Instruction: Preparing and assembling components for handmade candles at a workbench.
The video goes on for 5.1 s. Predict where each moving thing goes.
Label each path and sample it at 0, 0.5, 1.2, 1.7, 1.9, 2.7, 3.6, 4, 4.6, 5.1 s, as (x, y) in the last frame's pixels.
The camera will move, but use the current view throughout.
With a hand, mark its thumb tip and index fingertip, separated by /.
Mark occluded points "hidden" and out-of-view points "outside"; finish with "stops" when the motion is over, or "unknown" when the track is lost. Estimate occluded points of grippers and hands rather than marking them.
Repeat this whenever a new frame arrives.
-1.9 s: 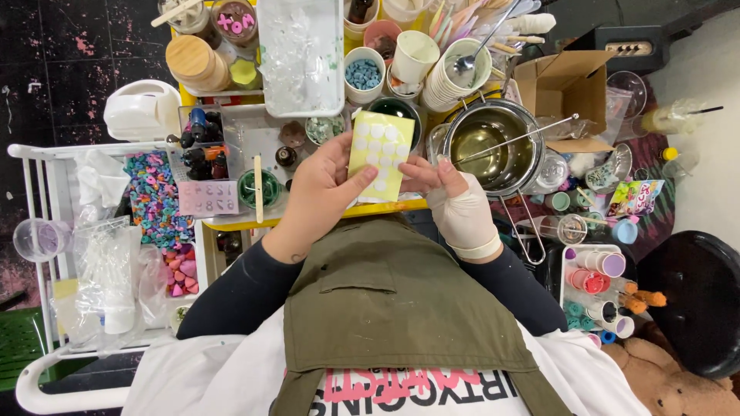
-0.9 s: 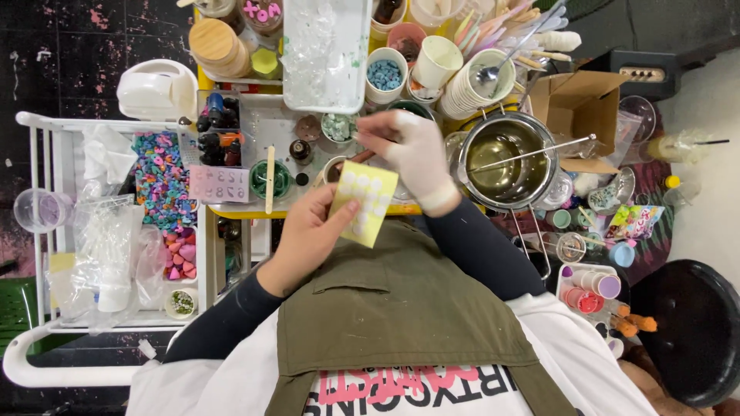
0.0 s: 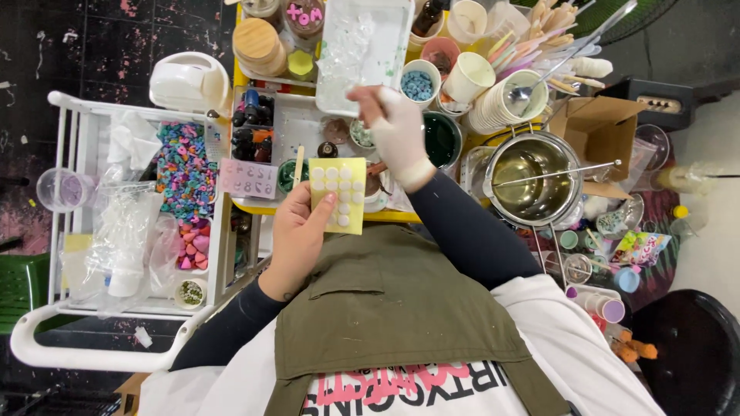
yellow sheet of white dot stickers: (338, 195) (416, 194) (427, 202) (423, 137) (452, 84) (471, 98) stops
small round wick tab with white sticker: hidden hidden hidden (481, 207) (483, 217) (487, 217) (490, 235) (540, 249) (545, 290) (491, 260)
clear glass jar: (433, 196) (433, 196) (433, 196) (433, 196) (433, 196) (433, 196) (446, 214) (445, 225) (455, 262) (473, 256)
left hand: (333, 198)/(338, 187) (399, 203)/(397, 178) (407, 200)/(404, 178) (386, 138)/(388, 90) (420, 85)/(429, 66) (450, 220)/(434, 169) (448, 233)/(449, 198) (426, 217)/(455, 198) (413, 292)/(456, 210) (442, 230)/(480, 192)
right hand: (360, 97)/(352, 97) (423, 191)/(431, 181) (440, 206)/(438, 197) (489, 217)/(488, 211) (491, 227)/(489, 222) (496, 228)/(492, 222) (499, 244)/(495, 244) (552, 255)/(540, 255) (554, 295)/(551, 290) (501, 266)/(511, 264)

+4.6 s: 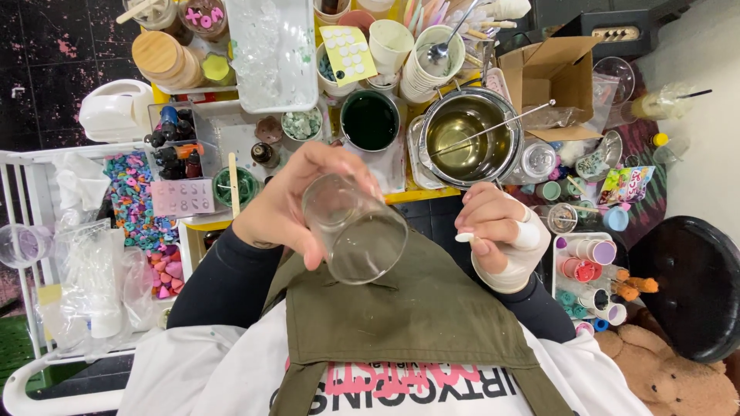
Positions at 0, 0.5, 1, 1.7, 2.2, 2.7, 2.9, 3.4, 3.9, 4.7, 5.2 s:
small round wick tab with white sticker: (464, 237) (395, 218) (387, 199) hidden hidden (422, 211) (397, 207) hidden hidden hidden hidden
clear glass jar: (353, 228) (387, 218) (377, 194) (390, 206) (384, 203) (385, 202) (388, 206) (388, 208) (384, 209) (383, 219) (380, 215)
left hand: (310, 268)/(341, 173) (335, 197)/(388, 150) (344, 140)/(395, 160) (354, 151)/(400, 170) (341, 145)/(395, 166) (353, 152)/(390, 168) (360, 156)/(395, 174) (363, 158)/(396, 174) (364, 157)/(399, 177) (365, 163)/(403, 188) (365, 162)/(403, 187)
right hand: (472, 241)/(472, 235) (411, 222)/(411, 218) (397, 205)/(396, 198) (398, 209)/(392, 194) (381, 203)/(392, 196) (426, 220)/(435, 216) (411, 224)/(412, 212) (402, 232)/(386, 215) (397, 220)/(393, 212) (404, 234)/(389, 228) (400, 231)/(397, 225)

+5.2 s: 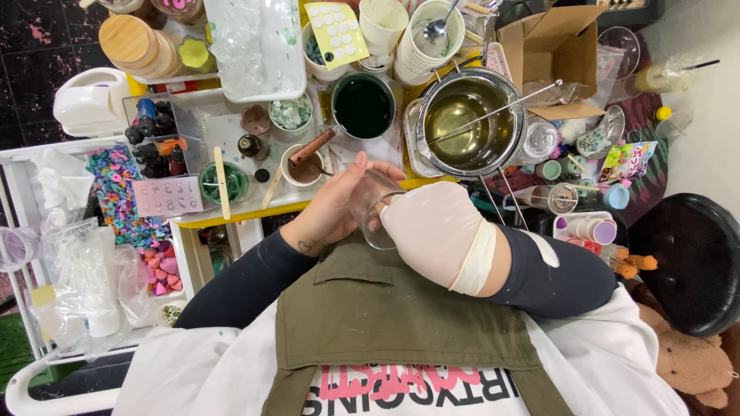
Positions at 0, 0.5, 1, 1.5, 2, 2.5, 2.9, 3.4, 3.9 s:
clear glass jar: (377, 208) (380, 202) (375, 201) (370, 199) (371, 199) (369, 194) (375, 185) stops
left hand: (360, 153)/(400, 177) (356, 143)/(400, 172) (349, 146)/(389, 156) (345, 148)/(383, 168) (342, 151)/(380, 171) (342, 148)/(380, 166) (337, 133)/(379, 150) (343, 140)/(379, 156) (339, 142)/(376, 156)
right hand: (398, 224)/(395, 218) (413, 238)/(389, 218) (372, 246)/(359, 197) (380, 243)/(358, 201) (381, 243)/(357, 200) (382, 232)/(362, 194) (424, 218)/(427, 211) (502, 125)/(513, 116) (536, 126)/(533, 95)

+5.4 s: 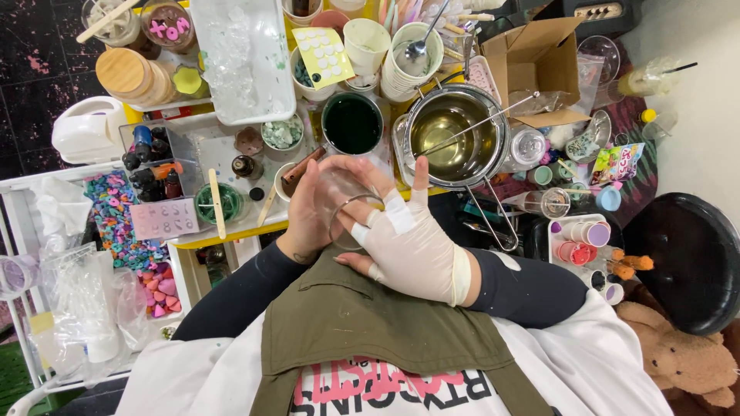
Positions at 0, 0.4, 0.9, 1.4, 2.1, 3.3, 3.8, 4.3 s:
clear glass jar: (348, 208) (348, 206) (348, 207) (349, 202) (351, 202) (338, 194) stops
left hand: (308, 159)/(353, 170) (305, 159)/(349, 171) (306, 159)/(350, 171) (309, 156)/(348, 168) (314, 155)/(353, 169) (293, 155)/(337, 159) (293, 153)/(339, 162) (292, 159)/(336, 159)
right hand: (344, 262)/(346, 218) (340, 264)/(344, 224) (342, 264)/(346, 222) (341, 262)/(335, 209) (336, 254)/(347, 224) (330, 257)/(326, 209) (328, 262)/(338, 222) (334, 260)/(321, 211)

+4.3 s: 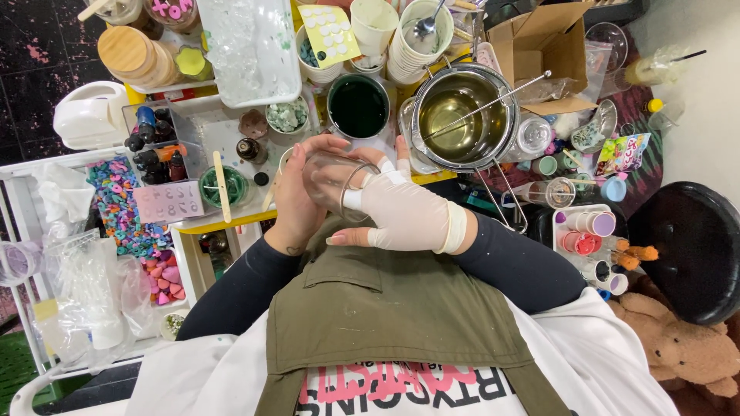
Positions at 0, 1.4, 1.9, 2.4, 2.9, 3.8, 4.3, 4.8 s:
clear glass jar: (342, 184) (357, 198) (365, 200) (356, 197) (354, 198) (352, 197) (354, 194) (353, 188)
left hand: (293, 143)/(339, 144) (306, 188)/(344, 152) (312, 189)/(352, 154) (308, 188)/(346, 147) (303, 184)/(345, 150) (301, 184)/(343, 144) (303, 174)/(344, 138) (305, 172)/(338, 130)
right hand: (337, 247)/(323, 197) (343, 242)/(329, 211) (350, 239)/(332, 206) (344, 255)/(325, 212) (347, 249)/(328, 216) (346, 254)/(325, 215) (343, 251)/(327, 207) (348, 262)/(329, 207)

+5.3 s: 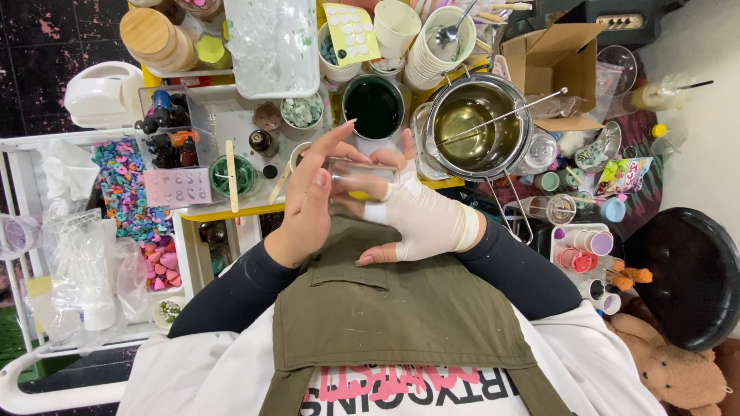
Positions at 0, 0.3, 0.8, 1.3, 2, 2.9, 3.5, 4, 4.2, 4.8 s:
clear glass jar: (362, 188) (354, 189) (359, 187) (357, 187) (349, 187) (166, 202) (131, 219) (286, 215) (369, 213) (386, 165)
left hand: (318, 169)/(347, 127) (307, 163)/(342, 126) (318, 170)/(342, 121) (316, 170)/(340, 120) (305, 165)/(331, 119) (71, 194)/(122, 151) (37, 199)/(101, 154) (227, 179)/(271, 137) (324, 180)/(357, 157) (305, 177)/(314, 167)
right hand: (362, 265)/(340, 207) (357, 268)/(329, 206) (357, 266)/(330, 210) (354, 260)/(329, 210) (351, 261)/(325, 210) (288, 189)/(276, 154) (213, 119)/(223, 118) (285, 280)/(272, 173) (350, 254)/(372, 178) (370, 182)/(394, 142)

